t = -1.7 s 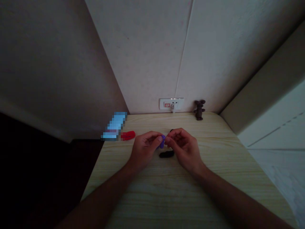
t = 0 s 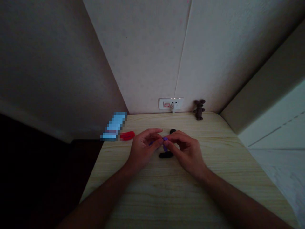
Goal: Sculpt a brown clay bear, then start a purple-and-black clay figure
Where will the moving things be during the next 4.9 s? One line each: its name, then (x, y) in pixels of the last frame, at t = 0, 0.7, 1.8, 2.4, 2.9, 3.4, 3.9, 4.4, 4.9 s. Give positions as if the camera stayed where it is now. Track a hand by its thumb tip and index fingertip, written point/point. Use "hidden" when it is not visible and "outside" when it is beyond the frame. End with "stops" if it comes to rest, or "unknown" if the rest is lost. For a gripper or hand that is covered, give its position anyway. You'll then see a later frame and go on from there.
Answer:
small purple clay strip: (165, 143) (163, 151) (166, 140) (143, 126) (147, 134) (146, 134) (146, 134) (145, 133) (154, 135)
left hand: (166, 140)/(163, 131) (168, 142)/(169, 145) (166, 141)/(168, 139) (143, 127)/(146, 128) (159, 143)/(152, 139) (156, 143)/(149, 139) (156, 142)/(149, 139) (152, 140)/(150, 135) (155, 136)/(156, 142)
right hand: (164, 142)/(163, 141) (167, 147)/(162, 143) (169, 138)/(168, 138) (168, 136)/(164, 130) (162, 140)/(156, 134) (162, 139)/(160, 140) (158, 138)/(159, 140) (163, 132)/(164, 132) (159, 136)/(160, 135)

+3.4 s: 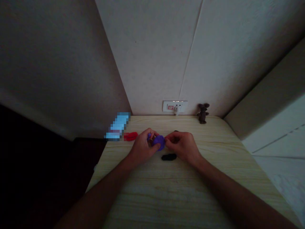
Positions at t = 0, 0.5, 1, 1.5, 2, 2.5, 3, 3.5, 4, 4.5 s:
small purple clay strip: (150, 135) (149, 136) (148, 134) (158, 137) (162, 139) (159, 139) (162, 139) (165, 139) (163, 138) (165, 135)
left hand: (159, 145)/(153, 140) (159, 144)/(152, 140) (155, 142)/(153, 137) (159, 138)/(160, 143) (164, 141)/(168, 135) (164, 141)/(164, 137) (163, 139)/(163, 138) (165, 139)/(164, 133) (162, 136)/(161, 131) (163, 138)/(161, 133)
right hand: (165, 141)/(164, 142) (162, 140)/(162, 142) (167, 134)/(168, 135) (164, 138)/(164, 137) (163, 138)/(164, 138) (166, 142)/(161, 141) (164, 142)/(160, 139) (165, 137)/(167, 137) (165, 139)/(163, 137) (166, 137)/(166, 134)

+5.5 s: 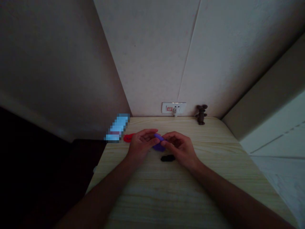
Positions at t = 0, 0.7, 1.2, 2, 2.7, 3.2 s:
left hand: (162, 139)/(157, 131) (165, 142)/(163, 138) stops
right hand: (161, 143)/(162, 140) (165, 143)/(161, 136) (164, 145)/(160, 137) (163, 147)/(159, 139) stops

